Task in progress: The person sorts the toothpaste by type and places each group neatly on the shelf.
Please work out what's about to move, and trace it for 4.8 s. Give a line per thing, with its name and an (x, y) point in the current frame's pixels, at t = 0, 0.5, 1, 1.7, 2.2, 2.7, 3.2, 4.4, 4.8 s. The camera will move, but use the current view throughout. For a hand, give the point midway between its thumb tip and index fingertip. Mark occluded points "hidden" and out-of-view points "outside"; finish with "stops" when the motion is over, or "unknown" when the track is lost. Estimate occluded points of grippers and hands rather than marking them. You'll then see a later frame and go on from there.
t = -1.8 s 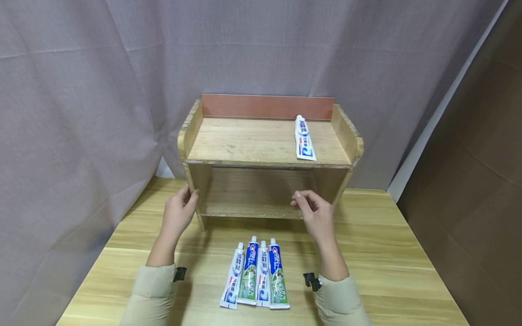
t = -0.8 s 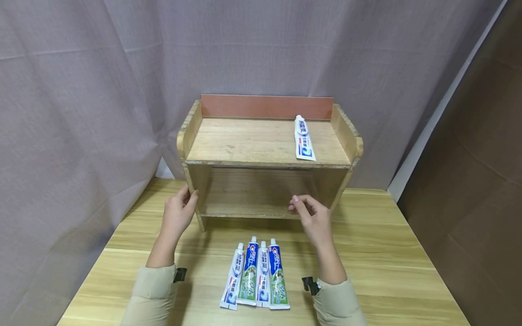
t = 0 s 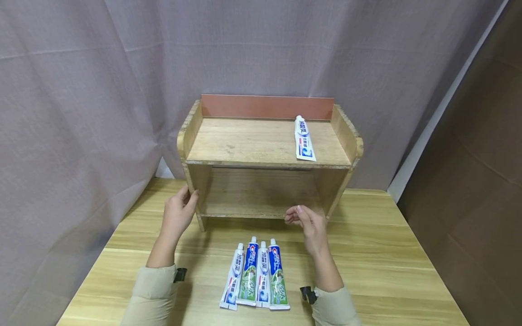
right hand: (301, 210) (295, 216) (290, 225) (288, 235) (285, 243) (285, 250) (285, 256) (286, 267) (285, 266)

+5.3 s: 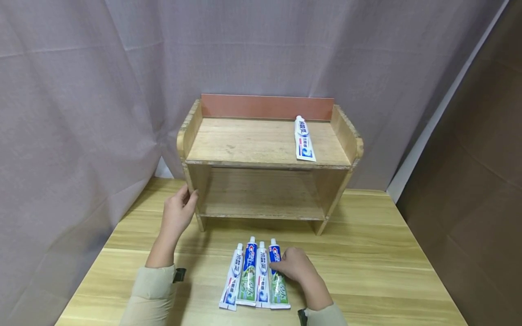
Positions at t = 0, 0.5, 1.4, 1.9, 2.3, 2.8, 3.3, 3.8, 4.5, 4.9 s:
blue and green Crest toothpaste tube: (277, 275) (279, 275) (279, 274) (279, 274) (280, 274) (279, 273) (279, 273) (279, 270) (279, 264) (280, 262)
right hand: (286, 266) (288, 265) (287, 265) (288, 265) (289, 264) (288, 265) (288, 265) (288, 262) (287, 257) (288, 254)

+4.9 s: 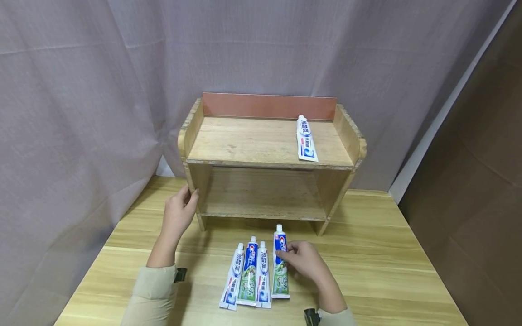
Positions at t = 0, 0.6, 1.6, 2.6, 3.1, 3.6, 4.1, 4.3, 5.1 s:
blue and green Crest toothpaste tube: (281, 263) (281, 260) (281, 250) (283, 241) (283, 236) (285, 232) (287, 226) (287, 225) (288, 216)
right hand: (289, 254) (290, 251) (290, 243) (292, 234) (293, 230) (295, 226) (297, 220) (296, 219) (297, 210)

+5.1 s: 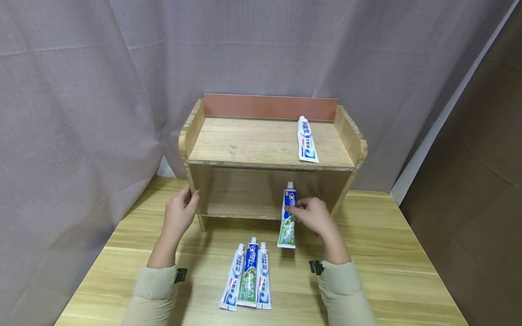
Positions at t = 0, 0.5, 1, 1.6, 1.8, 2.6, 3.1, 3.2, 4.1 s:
blue and green Crest toothpaste tube: (289, 216) (287, 210) (288, 206) (289, 201) (290, 198) (293, 195) (293, 193) (292, 192) (289, 195)
right hand: (298, 211) (297, 204) (298, 199) (300, 195) (300, 193) (303, 189) stops

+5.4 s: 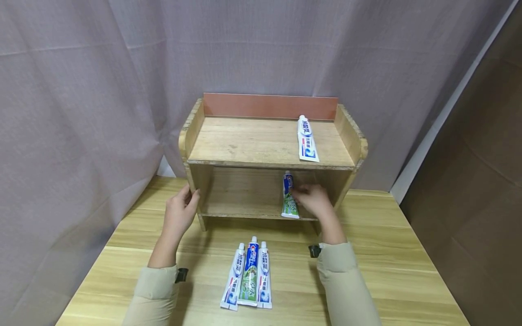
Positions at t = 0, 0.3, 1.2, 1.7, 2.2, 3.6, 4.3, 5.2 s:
right hand: (302, 191) (302, 194) (301, 201) (300, 204) (299, 207) (286, 230) (279, 245) (275, 260)

